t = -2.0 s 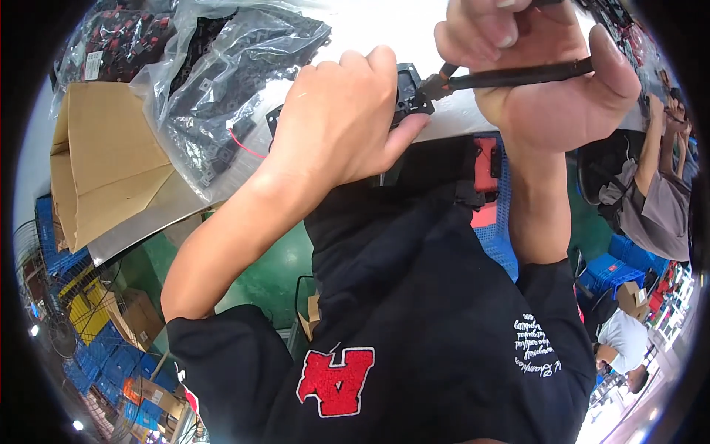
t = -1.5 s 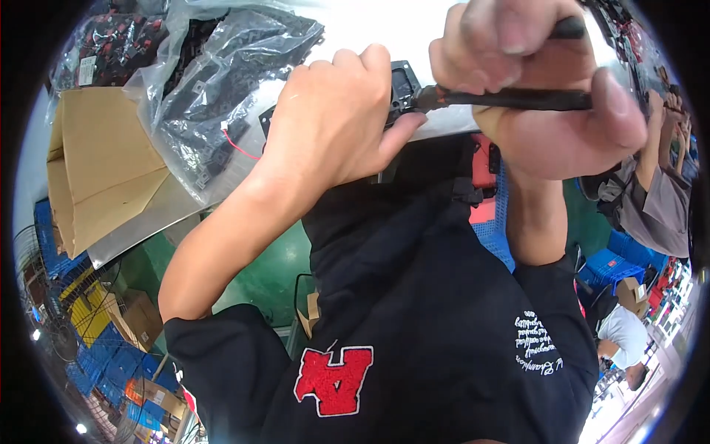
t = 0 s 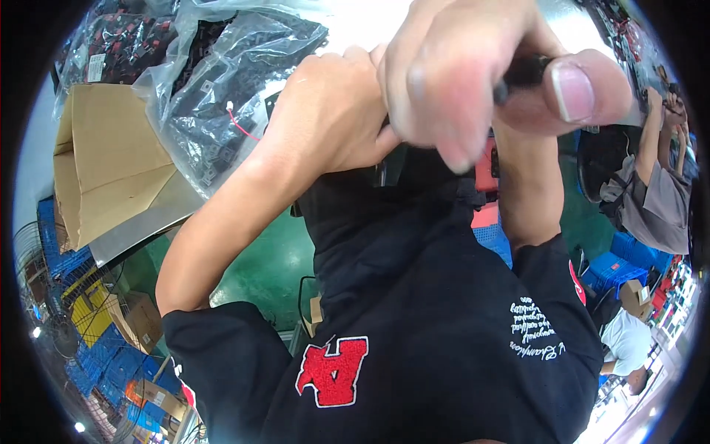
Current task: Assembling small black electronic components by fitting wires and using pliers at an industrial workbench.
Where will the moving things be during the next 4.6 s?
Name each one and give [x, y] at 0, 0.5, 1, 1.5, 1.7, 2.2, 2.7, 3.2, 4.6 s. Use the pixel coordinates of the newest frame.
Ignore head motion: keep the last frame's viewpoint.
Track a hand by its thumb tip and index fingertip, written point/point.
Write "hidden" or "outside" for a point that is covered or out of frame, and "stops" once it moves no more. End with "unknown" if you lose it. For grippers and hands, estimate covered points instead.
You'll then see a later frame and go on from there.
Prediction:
black-handled cutting pliers: [521, 73] [432, 67] [402, 82] [396, 85] [399, 85] [403, 87] [500, 63] [475, 62] [454, 97]
black plastic panel with red wires: [338, 100] [344, 106] [344, 107] [344, 106] [345, 105] [344, 106] [353, 104] [333, 111] [348, 106]
left hand: [410, 100]/[381, 71] [406, 112]/[361, 80] [409, 112]/[362, 84] [414, 110]/[359, 78] [413, 111]/[360, 76] [409, 108]/[361, 84] [414, 110]/[370, 76] [411, 109]/[373, 92] [412, 106]/[355, 76]

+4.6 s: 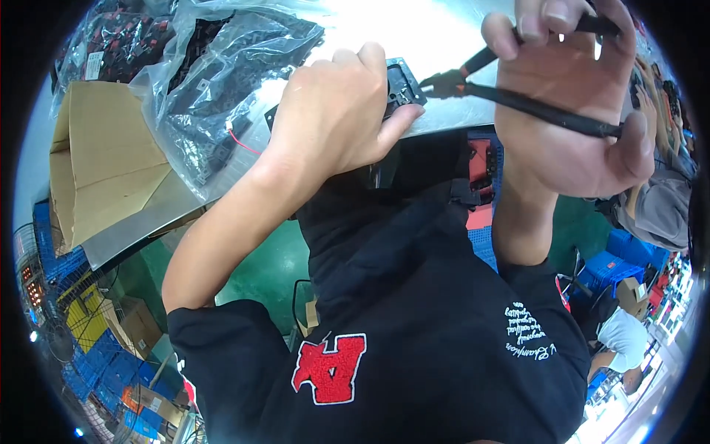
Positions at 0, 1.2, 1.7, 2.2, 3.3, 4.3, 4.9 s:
black-handled cutting pliers: [463, 82] [423, 85] [525, 57] [415, 34] stops
black plastic panel with red wires: [346, 104] [336, 109] [352, 104] [393, 73] hidden hidden hidden
black plastic panel with red wires: hidden hidden hidden outside outside [197, 213] [231, 210]
left hand: [411, 106]/[354, 74] [408, 108]/[352, 80] [416, 106]/[362, 85] [409, 65]/[371, 64] [362, 138]/[350, 124] [246, 208]/[192, 169] [274, 226]/[254, 172]

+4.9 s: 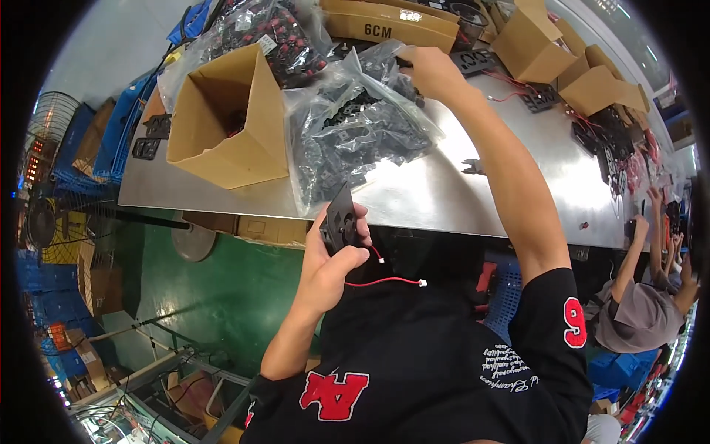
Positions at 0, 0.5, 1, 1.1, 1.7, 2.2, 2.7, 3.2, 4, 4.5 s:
black plastic panel with red wires: [341, 224] [360, 235] [414, 207] [422, 210] [426, 213] [436, 211] [439, 207] [418, 210] [428, 203] [430, 195]
small black and metal component: hidden [442, 57] [450, 198] [449, 203] [450, 212] [457, 206] hidden hidden hidden hidden
left hand: [363, 251]/[363, 210] [380, 228]/[384, 208] [426, 233]/[433, 202] [436, 236]/[440, 205] [435, 231]/[432, 210] [444, 230]/[435, 214] [438, 222]/[428, 193] [463, 221]/[438, 193] [461, 214]/[438, 186] [461, 219]/[444, 188]
right hand: [403, 68]/[400, 57] [444, 63]/[446, 54] [457, 208]/[450, 187] [457, 217]/[452, 196] [458, 223]/[460, 202] [459, 220]/[458, 199] [460, 219]/[497, 191] [461, 136]/[456, 125] [394, 82]/[392, 67] [489, 211]/[483, 198]

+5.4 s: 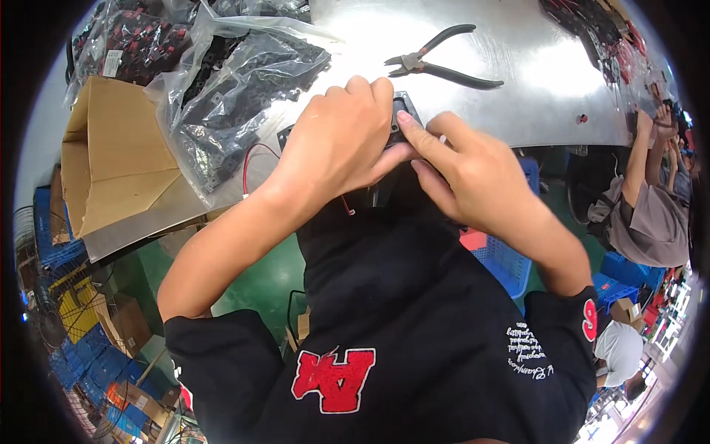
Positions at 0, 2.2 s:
black-handled cutting pliers: [419, 62] [446, 102]
left hand: [391, 143]/[364, 107] [417, 138]/[372, 108]
right hand: [427, 163]/[408, 126] [602, 35]/outside

